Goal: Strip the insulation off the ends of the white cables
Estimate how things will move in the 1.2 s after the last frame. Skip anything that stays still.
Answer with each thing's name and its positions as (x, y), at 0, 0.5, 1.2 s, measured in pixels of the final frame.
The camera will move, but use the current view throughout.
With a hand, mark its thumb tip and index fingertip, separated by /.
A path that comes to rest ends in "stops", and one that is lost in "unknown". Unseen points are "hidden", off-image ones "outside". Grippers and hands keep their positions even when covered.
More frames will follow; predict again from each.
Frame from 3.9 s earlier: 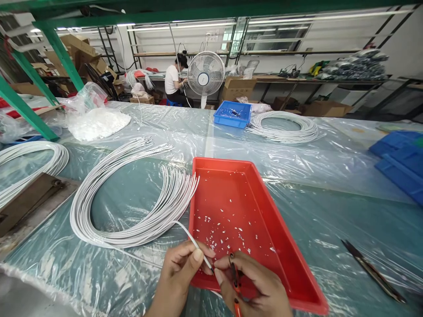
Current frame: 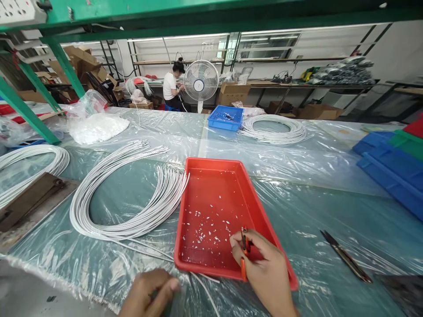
orange-handled cutters: (245, 252) (245, 260) (244, 263)
left hand: (173, 272)/(178, 282) (165, 290)/(174, 273) (191, 188)/(187, 182)
right hand: (233, 240)/(233, 246) (236, 248)/(235, 252) (238, 257)/(235, 253)

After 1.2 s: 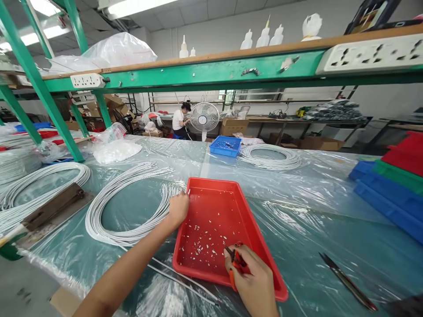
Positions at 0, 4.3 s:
white cable: (181, 193) (183, 211)
left hand: (192, 200)/(189, 196) (189, 217)/(192, 227)

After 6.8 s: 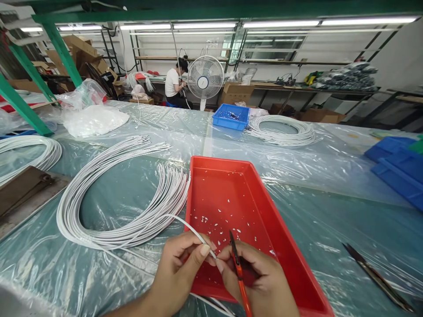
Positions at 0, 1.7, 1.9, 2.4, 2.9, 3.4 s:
orange-handled cutters: (239, 273) (242, 284) (250, 254) (239, 284) (269, 277) (270, 266)
white cable: (190, 227) (195, 223) (197, 222) (198, 225) (183, 238) (192, 243)
left hand: (210, 244)/(218, 255) (210, 232)/(211, 248) (210, 230)/(214, 242) (215, 232)/(217, 251) (227, 261)/(238, 261) (230, 250)/(231, 254)
right hand: (219, 261)/(220, 267) (243, 276)/(231, 271) (249, 251)/(243, 248) (251, 270)/(222, 261) (239, 256)/(238, 260) (236, 253)/(238, 248)

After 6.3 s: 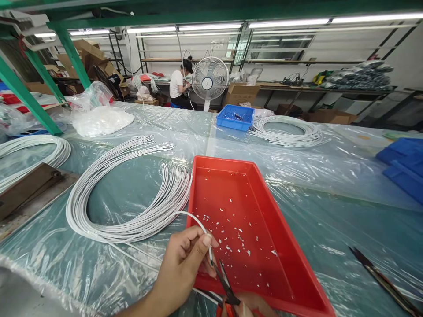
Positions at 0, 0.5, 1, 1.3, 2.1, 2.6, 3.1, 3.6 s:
orange-handled cutters: hidden hidden (246, 285) (245, 283) (243, 281) (247, 284) (242, 277) (252, 281)
white cable: (196, 220) (196, 219) (193, 235) (191, 244) (192, 246) (194, 248) (193, 259) (194, 252)
left hand: (212, 233)/(218, 248) (208, 229)/(218, 243) (216, 245)/(222, 257) (217, 255)/(223, 259) (217, 253)/(224, 257) (219, 255)/(224, 256) (219, 262)/(226, 261) (213, 255)/(223, 255)

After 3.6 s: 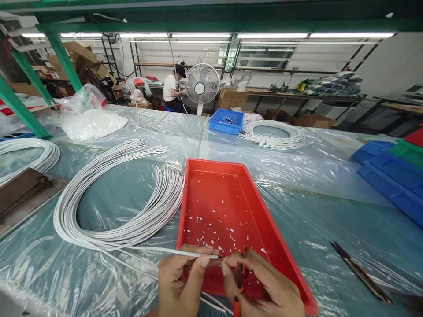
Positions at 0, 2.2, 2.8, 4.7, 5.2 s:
orange-handled cutters: (240, 278) (259, 297) (242, 284) hidden hidden
white cable: (185, 254) (201, 245) (196, 248) (193, 233) (193, 231)
left hand: (204, 255)/(212, 255) (227, 257)/(230, 255) (226, 264)/(234, 265) (209, 247)/(217, 241) (207, 245)/(214, 239)
right hand: (233, 269)/(227, 270) (245, 290)/(233, 285) (245, 294)/(254, 300) unknown

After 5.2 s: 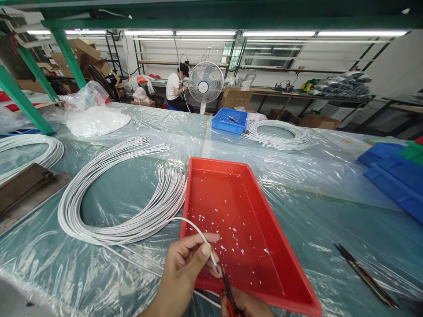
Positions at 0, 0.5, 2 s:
orange-handled cutters: hidden (242, 285) (254, 283)
white cable: (197, 229) (194, 239) (194, 243)
left hand: (211, 243)/(218, 237) (213, 256)/(221, 249) (216, 255)/(222, 254)

